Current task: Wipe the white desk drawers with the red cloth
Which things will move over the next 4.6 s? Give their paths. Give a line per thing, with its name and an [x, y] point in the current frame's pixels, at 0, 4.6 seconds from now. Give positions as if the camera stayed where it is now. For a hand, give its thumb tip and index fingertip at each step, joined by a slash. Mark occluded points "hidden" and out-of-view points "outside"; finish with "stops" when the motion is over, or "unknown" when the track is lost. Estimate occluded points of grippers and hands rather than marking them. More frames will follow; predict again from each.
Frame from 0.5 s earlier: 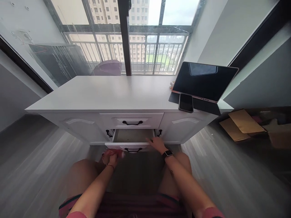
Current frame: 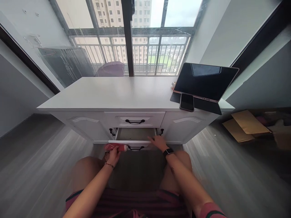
red cloth: [115, 148] [120, 164]
white drawer with black handle: [135, 145] [126, 131]
left hand: [121, 147]/[120, 146] [119, 160]/[125, 157]
right hand: [148, 137]/[153, 142] [123, 171]/[122, 164]

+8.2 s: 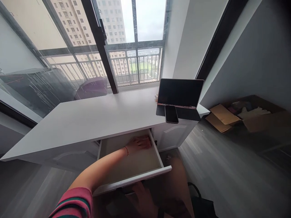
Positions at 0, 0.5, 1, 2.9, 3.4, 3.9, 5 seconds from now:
red cloth: hidden [138, 135] [134, 144] [119, 139] [120, 147] hidden [105, 157]
right hand: [129, 198]/[129, 191] [130, 198]/[130, 191] [129, 197]/[130, 190] [129, 197]/[130, 191] [130, 195]/[130, 191] [130, 195]/[130, 190] [129, 189]/[131, 185]

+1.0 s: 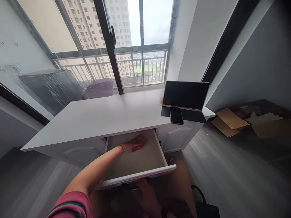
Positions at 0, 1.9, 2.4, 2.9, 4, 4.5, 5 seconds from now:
red cloth: [139, 143] [124, 137] [125, 145] hidden [113, 152] [116, 153] [119, 154]
white drawer with black handle: [135, 180] [135, 180] [135, 178] [135, 178] [135, 173] [133, 160] [133, 156]
left hand: [135, 151]/[144, 143] [126, 134]/[127, 130] [126, 144]/[128, 141] unknown
right hand: [133, 193]/[134, 187] [134, 193]/[134, 188] [134, 191]/[134, 187] [134, 191]/[134, 186] [134, 185]/[135, 182] [132, 169]/[134, 167] [132, 165]/[134, 162]

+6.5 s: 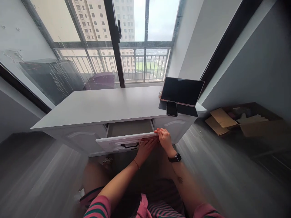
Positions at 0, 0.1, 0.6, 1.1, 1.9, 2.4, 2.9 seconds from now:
red cloth: [150, 141] [149, 142] [140, 149] [112, 151] [124, 142] [143, 139] [137, 141]
left hand: [149, 148]/[157, 142] [150, 149]/[158, 143] [136, 152]/[145, 147] [107, 156]/[118, 151] [118, 147]/[129, 142] [139, 145]/[149, 139] [132, 146]/[144, 141]

